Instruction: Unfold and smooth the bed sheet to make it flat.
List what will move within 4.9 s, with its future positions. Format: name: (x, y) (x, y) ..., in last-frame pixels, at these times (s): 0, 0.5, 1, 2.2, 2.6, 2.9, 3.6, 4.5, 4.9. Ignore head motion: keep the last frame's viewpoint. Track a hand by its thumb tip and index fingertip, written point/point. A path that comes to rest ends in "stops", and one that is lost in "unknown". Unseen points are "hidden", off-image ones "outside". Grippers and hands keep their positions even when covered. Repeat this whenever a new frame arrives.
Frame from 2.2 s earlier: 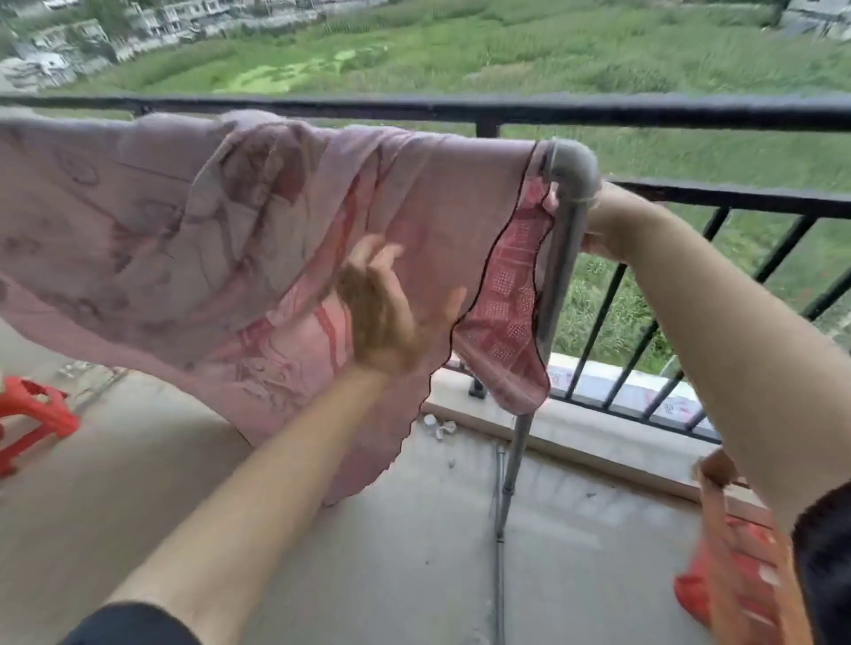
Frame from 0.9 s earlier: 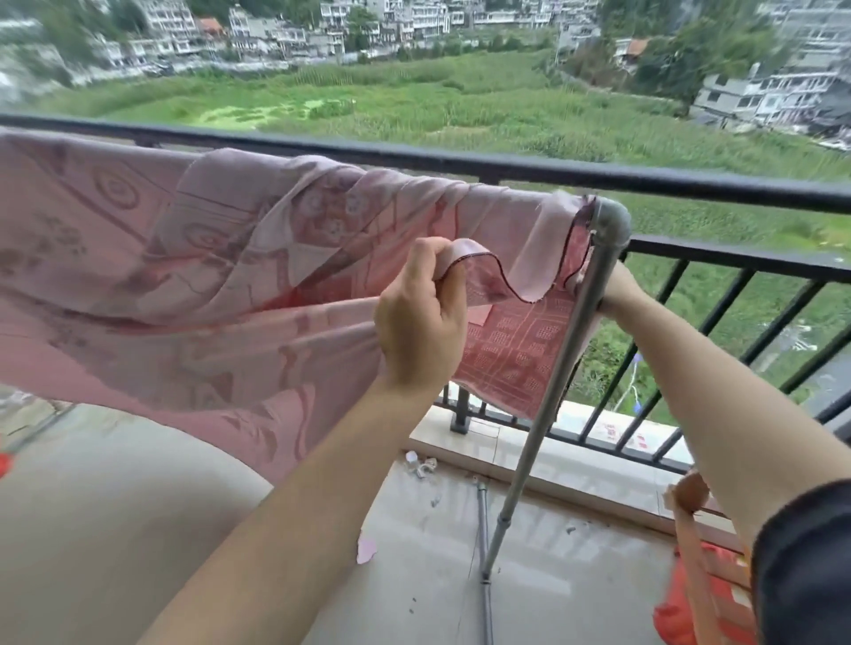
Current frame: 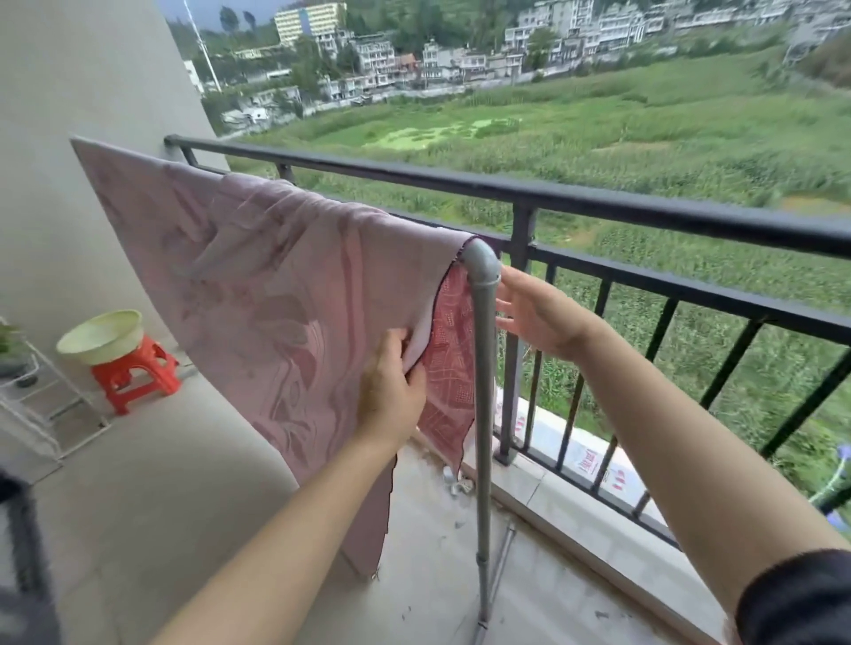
pink patterned bed sheet: (286, 306) (283, 309) (281, 302) (315, 290) (326, 301) (307, 285) (318, 297) (280, 295) (246, 337)
left hand: (415, 361)/(411, 340) (407, 348)/(406, 324) (360, 304)/(366, 307) (502, 249)/(471, 228) (464, 345)/(440, 342) (402, 276)/(403, 280) (490, 291)/(457, 252) (406, 231)/(407, 225) (286, 239)/(298, 209)
right hand: (485, 274)/(463, 272) (504, 319)/(508, 311) (507, 405)/(498, 408) (498, 316)/(508, 339) (495, 338)/(502, 364) (476, 324)/(480, 309) (534, 326)/(528, 342) (533, 394)/(539, 401) (465, 130)/(485, 150)

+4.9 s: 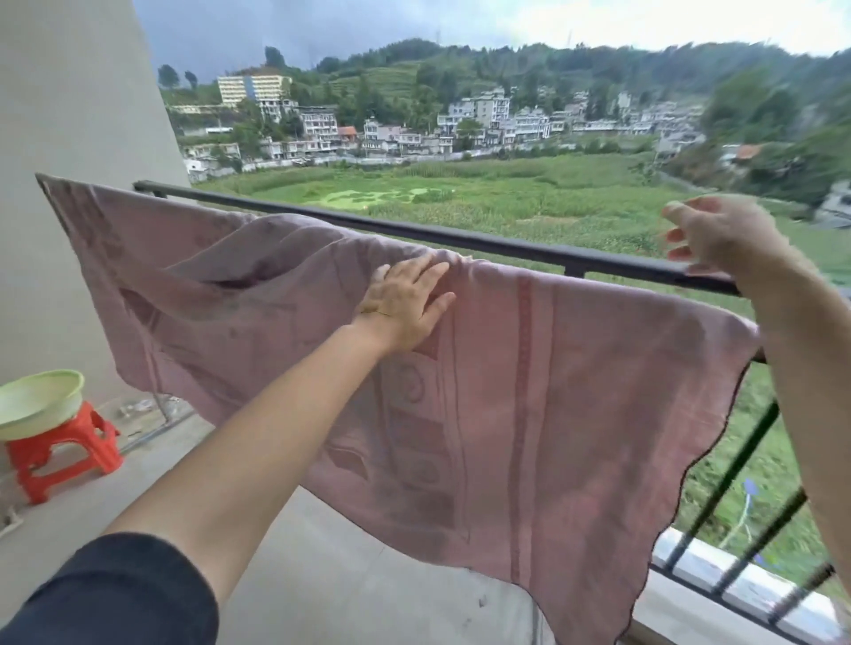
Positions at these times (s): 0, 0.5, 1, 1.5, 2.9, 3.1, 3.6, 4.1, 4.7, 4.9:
pink patterned bed sheet: (386, 399) (284, 344) (248, 305) (194, 271) (171, 301) (181, 306) (170, 299) (114, 291) (106, 265) (114, 262)
left hand: (448, 295)/(442, 266) (209, 267)/(198, 239) (184, 218)/(185, 200) (191, 171)/(199, 173) (194, 215)/(200, 218) (205, 163)/(206, 171) (184, 225)/(193, 210) (121, 190)/(140, 184) (35, 211)/(38, 207) (39, 203)/(42, 204)
right hand: (662, 206)/(657, 223) (300, 229)/(329, 224) (223, 213)/(236, 211) (239, 165)/(252, 172) (254, 204)/(268, 216) (247, 200)/(279, 228) (281, 217)/(300, 248) (144, 187)/(190, 194) (77, 190)/(106, 190) (69, 185)/(97, 187)

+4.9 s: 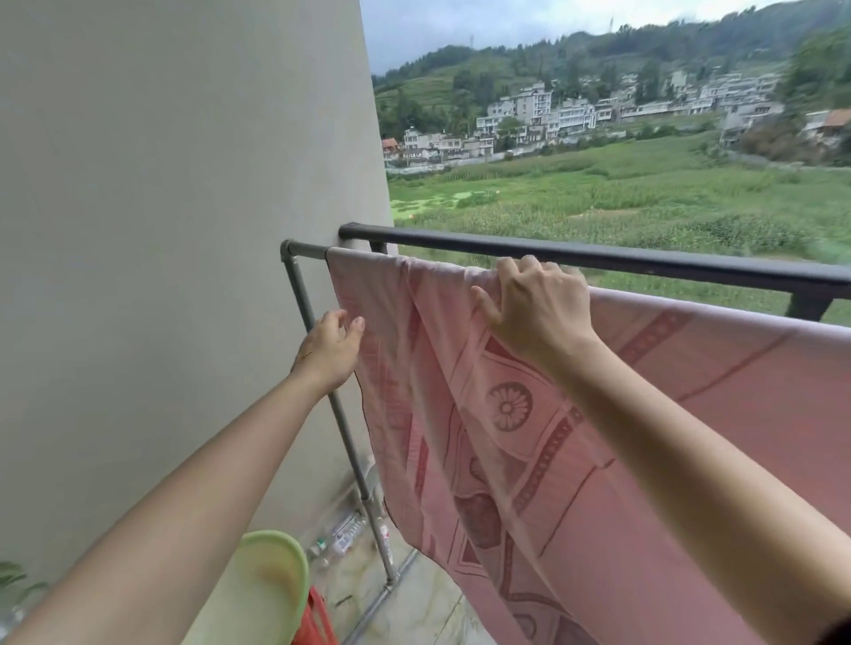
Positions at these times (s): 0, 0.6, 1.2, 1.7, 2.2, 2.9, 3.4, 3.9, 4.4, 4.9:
pink patterned bed sheet: (585, 465) (493, 423) (501, 532) (659, 620) outside outside outside outside outside (831, 485)
left hand: (361, 318)/(345, 313) (381, 267)/(386, 288) (405, 311)/(408, 325) (465, 380)/(492, 379) (615, 292)/(608, 304) (580, 366)/(573, 369) (686, 300)/(672, 318) (640, 354)/(626, 363) (732, 282)/(740, 288) (574, 267)/(579, 294)
right hand: (475, 288)/(508, 281) (447, 260)/(485, 269) (576, 317)/(585, 341) (562, 323)/(558, 347) (683, 378)/(691, 356) (712, 239)/(703, 256) outside outside (819, 169)/(790, 171) (666, 270)/(644, 252)

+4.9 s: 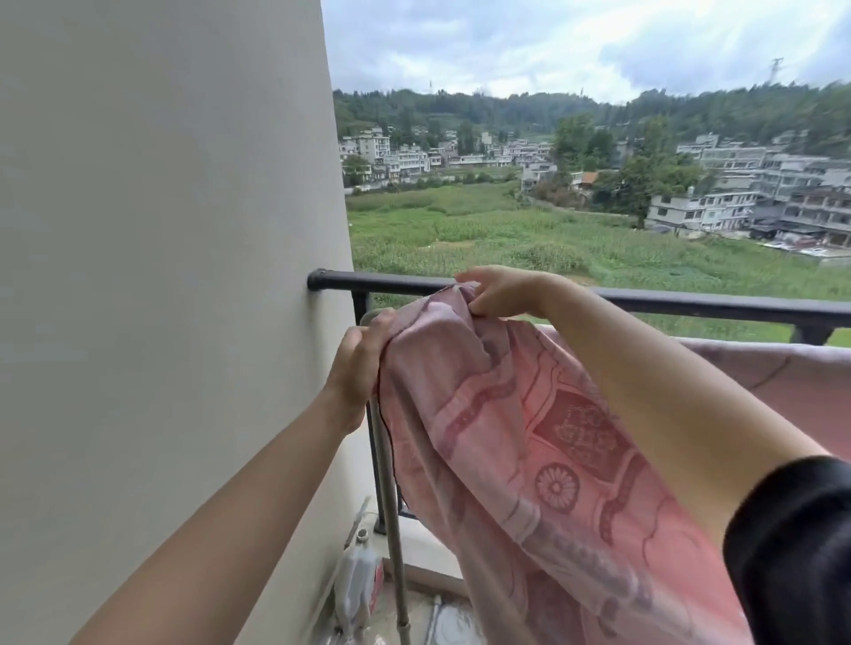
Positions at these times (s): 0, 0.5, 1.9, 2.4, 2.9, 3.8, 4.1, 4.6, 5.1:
pink patterned bed sheet: (592, 479) (500, 471) (449, 510) (467, 508) (409, 467) (389, 487) (392, 477) (369, 478) (404, 492)
left hand: (396, 314)/(404, 338) (290, 280)/(297, 293) (256, 280)/(269, 257) (279, 273)/(276, 270) (270, 353)/(261, 375) (163, 258)/(174, 266) (249, 278)/(245, 288) (188, 272)/(179, 282) (261, 272)/(268, 295)
right hand: (475, 309)/(458, 293) (364, 307)/(375, 327) (492, 288)/(529, 274) (536, 320)/(582, 283) (398, 348)/(435, 278) (354, 316)/(365, 263) (347, 291)/(372, 294) (364, 313)/(404, 292) (401, 311)/(442, 305)

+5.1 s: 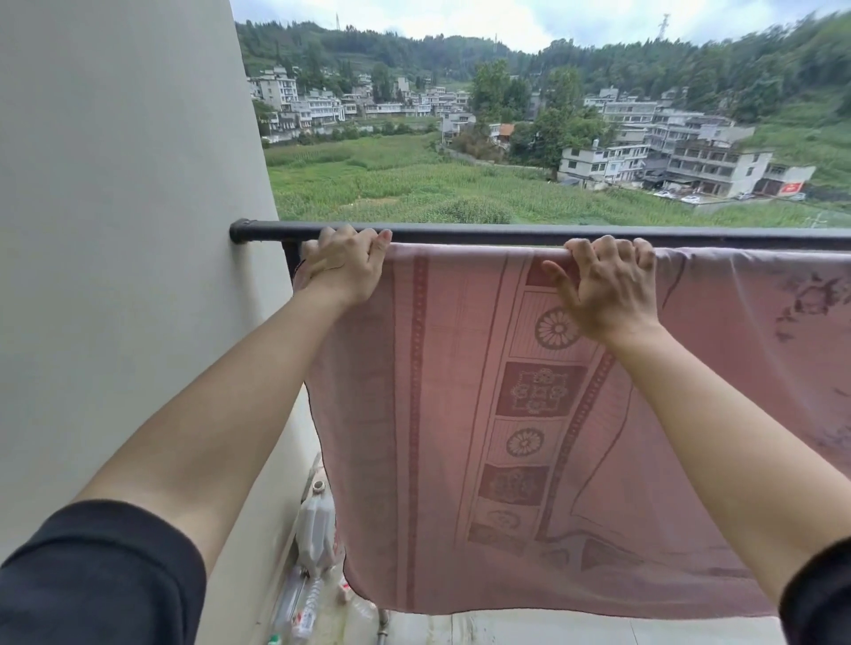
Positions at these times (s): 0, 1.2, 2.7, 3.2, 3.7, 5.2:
pink patterned bed sheet: (585, 432) (793, 416) outside outside outside outside
left hand: (382, 230)/(373, 256) (779, 264)/(717, 254) outside outside outside outside
right hand: (550, 264)/(575, 256) outside outside outside outside outside

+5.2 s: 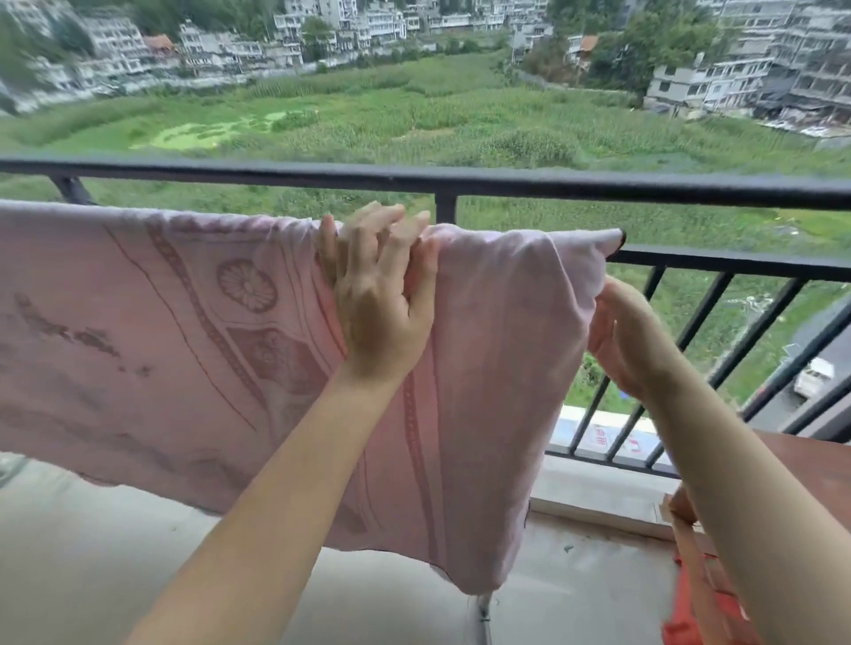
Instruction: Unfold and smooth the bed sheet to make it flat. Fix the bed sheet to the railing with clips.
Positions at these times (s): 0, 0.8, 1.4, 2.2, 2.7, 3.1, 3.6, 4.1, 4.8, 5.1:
pink patterned bed sheet: (279, 372) (186, 371) (120, 348) (170, 313) (110, 318) (53, 320) (33, 339) (154, 338) (403, 412) (403, 412)
left hand: (423, 233)/(418, 222) (333, 426)/(345, 456) (256, 422)/(243, 395) (58, 210)/(79, 160) outside outside (213, 131)/(232, 125) (435, 187)/(428, 185) outside outside
right hand: (574, 288)/(550, 299) (421, 208)/(423, 215) (379, 219)/(384, 195) (285, 90)/(255, 90) (165, 168)/(238, 168) (239, 138)/(297, 186) (333, 216)/(356, 232) (425, 298)/(428, 299) outside outside

